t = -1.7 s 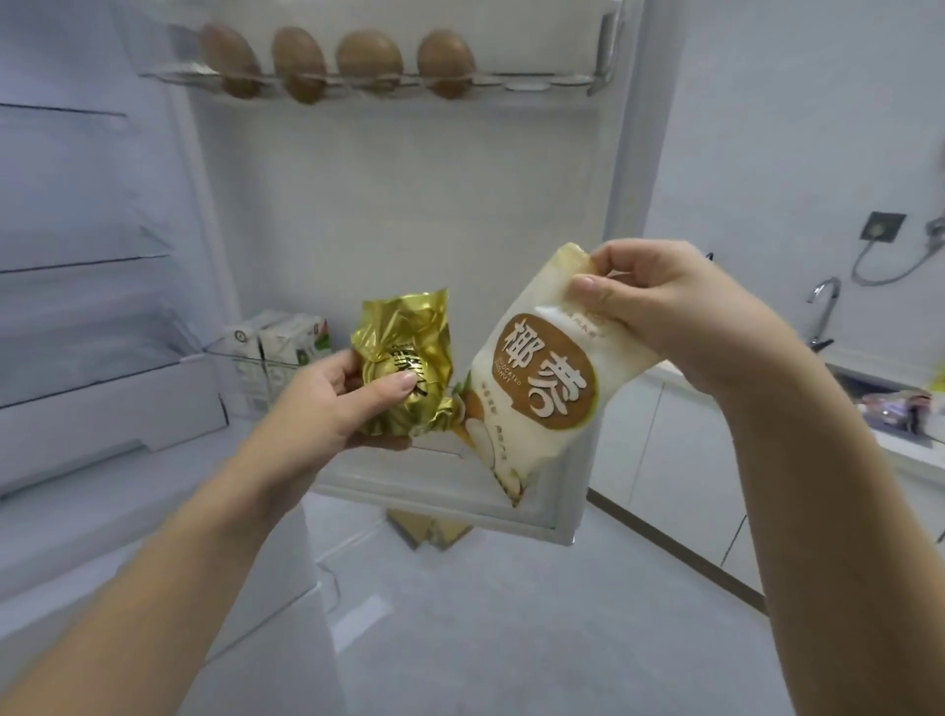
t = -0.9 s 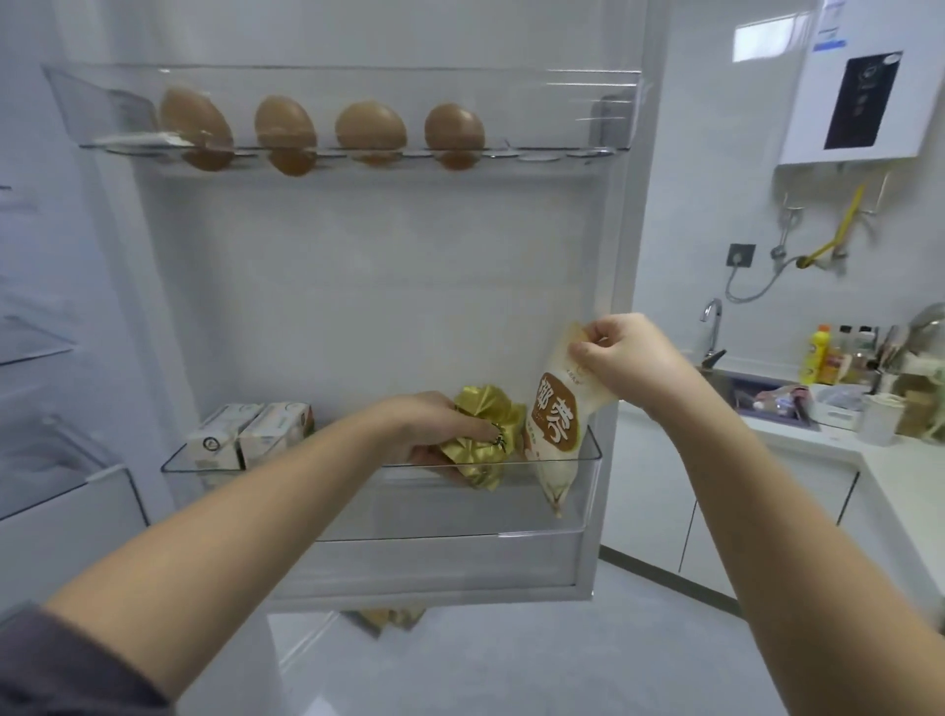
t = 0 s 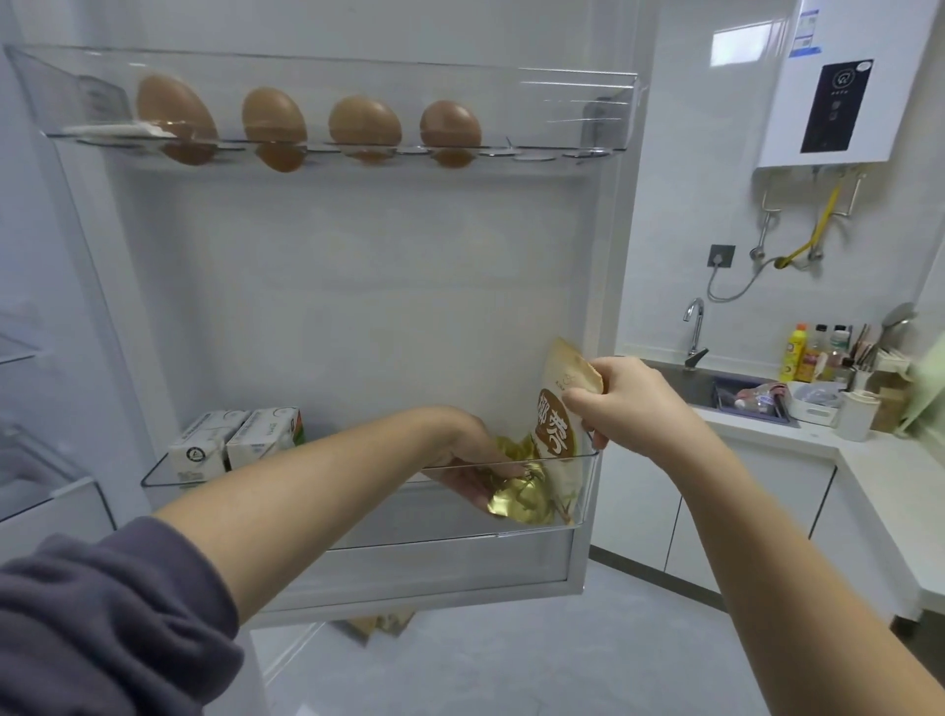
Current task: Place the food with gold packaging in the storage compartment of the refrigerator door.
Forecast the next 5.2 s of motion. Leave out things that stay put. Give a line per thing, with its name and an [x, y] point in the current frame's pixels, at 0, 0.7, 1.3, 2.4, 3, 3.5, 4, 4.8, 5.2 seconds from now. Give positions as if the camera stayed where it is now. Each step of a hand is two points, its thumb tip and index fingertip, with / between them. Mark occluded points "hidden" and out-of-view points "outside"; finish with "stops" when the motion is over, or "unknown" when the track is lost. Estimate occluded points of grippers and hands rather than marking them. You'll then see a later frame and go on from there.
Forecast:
left hand: [517, 476]/[508, 490] [522, 435]/[489, 438] [771, 467]/[726, 371] unknown
right hand: [569, 393]/[575, 404] [569, 385]/[599, 393] [884, 493]/[910, 430] unknown

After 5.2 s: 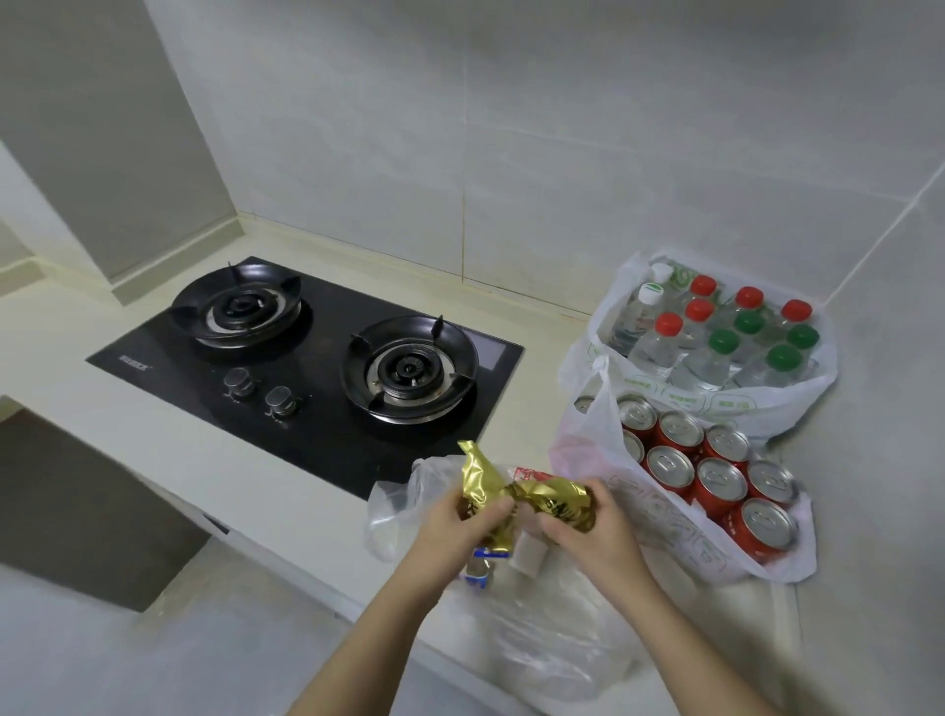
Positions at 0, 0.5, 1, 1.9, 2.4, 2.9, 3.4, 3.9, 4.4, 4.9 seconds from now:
gold foil packet: [486, 495] [364, 507] [164, 624] outside hidden hidden hidden hidden hidden hidden
gold foil packet: [555, 500] [483, 461] [310, 521] outside outside hidden hidden hidden hidden hidden
left hand: [511, 502]/[504, 496] [391, 493]/[393, 498] [145, 612]/[196, 594] outside unknown
right hand: [534, 522]/[553, 492] [450, 481]/[446, 475] [222, 589]/[253, 557] outside outside unknown

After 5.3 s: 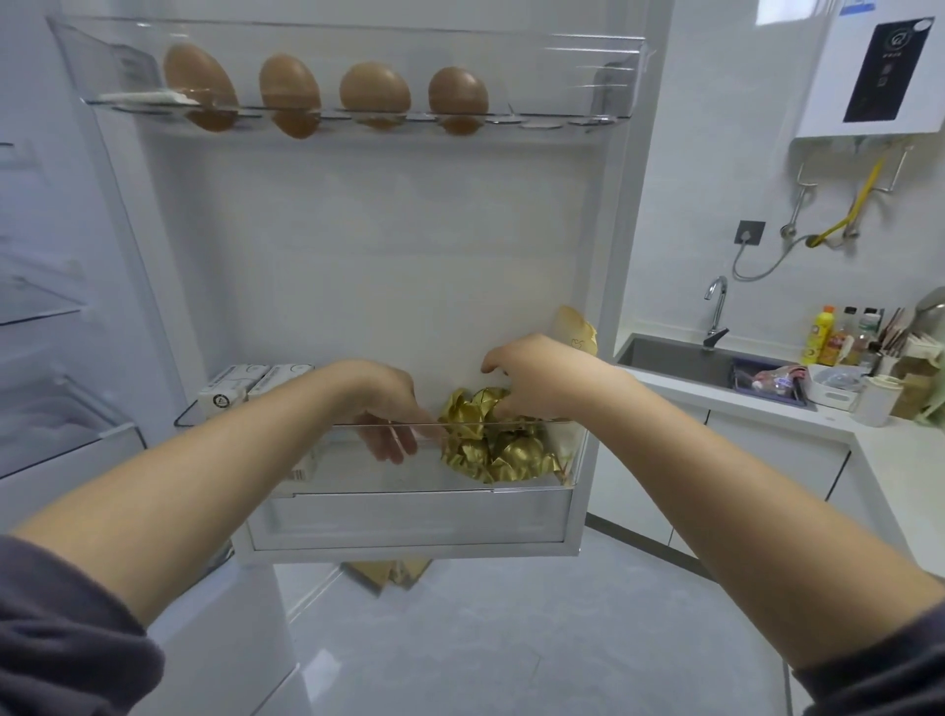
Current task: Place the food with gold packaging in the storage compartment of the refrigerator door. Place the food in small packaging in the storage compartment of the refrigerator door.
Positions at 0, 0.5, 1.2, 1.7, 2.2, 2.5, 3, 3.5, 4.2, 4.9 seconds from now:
left hand: [447, 432]/[419, 441] [564, 405]/[490, 316] outside unknown
right hand: [497, 400]/[483, 361] [640, 430]/[635, 357] outside unknown

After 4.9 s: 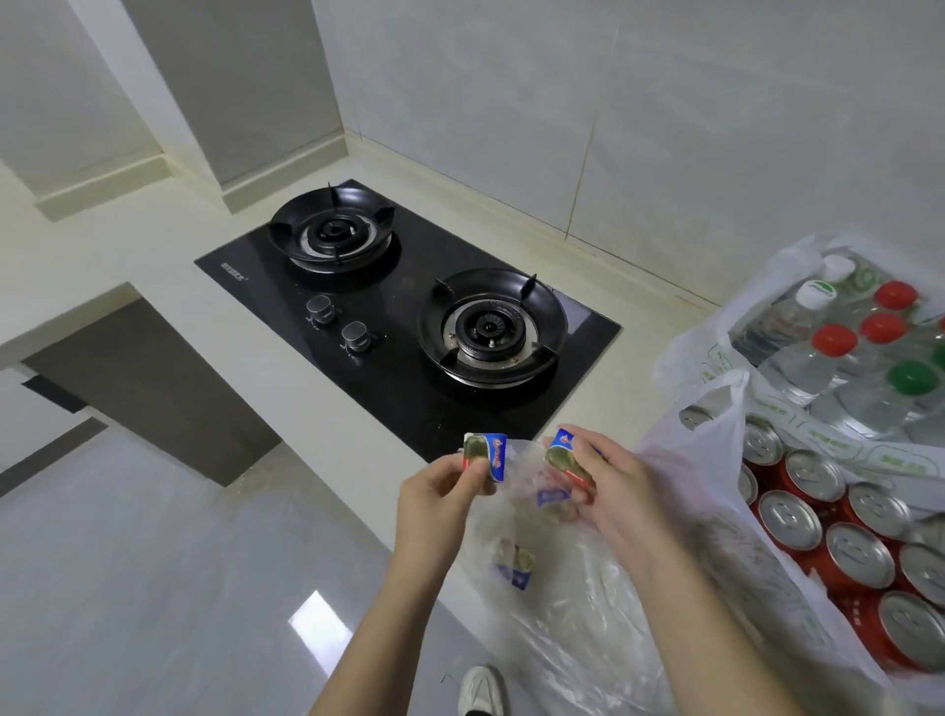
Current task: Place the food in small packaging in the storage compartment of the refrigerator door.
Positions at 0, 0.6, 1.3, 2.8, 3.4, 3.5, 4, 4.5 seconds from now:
small blue and gold butter pack: [484, 456] [60, 633] hidden hidden hidden hidden hidden hidden
small blue and gold butter pack: [570, 459] [160, 576] hidden hidden hidden hidden hidden hidden
left hand: [480, 463]/[495, 474] [31, 676]/[11, 650] unknown
right hand: [568, 445]/[553, 433] [164, 566]/[145, 549] unknown

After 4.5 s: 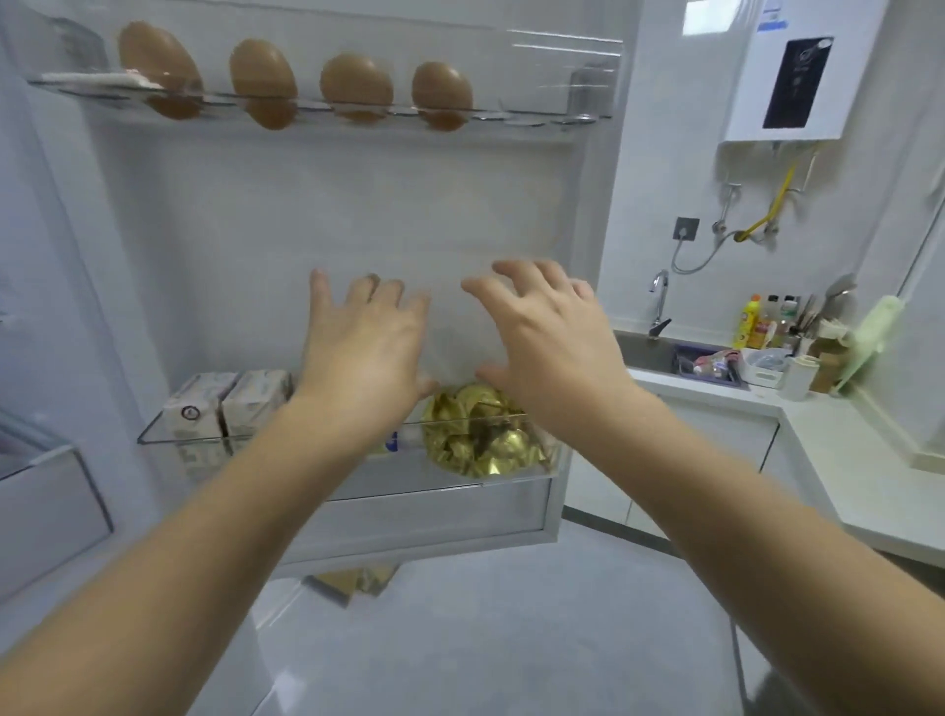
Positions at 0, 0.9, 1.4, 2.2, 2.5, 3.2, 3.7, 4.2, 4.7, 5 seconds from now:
left hand: [442, 375]/[421, 292] outside outside unknown
right hand: [474, 364]/[464, 272] outside unknown

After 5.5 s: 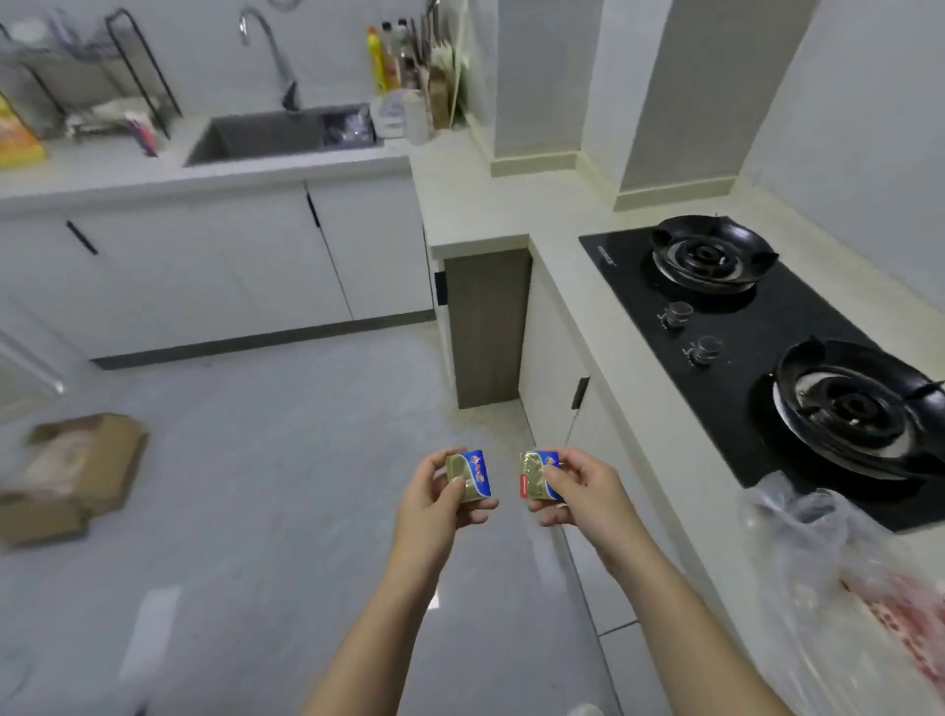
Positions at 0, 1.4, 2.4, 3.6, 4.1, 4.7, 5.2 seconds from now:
small blue and gold butter pack: [468, 475] outside outside outside outside outside outside
small blue and gold butter pack: [540, 475] outside outside outside outside outside outside
left hand: [456, 484]/[471, 457] outside outside outside outside outside outside
right hand: [547, 469]/[533, 457] outside outside outside outside outside outside

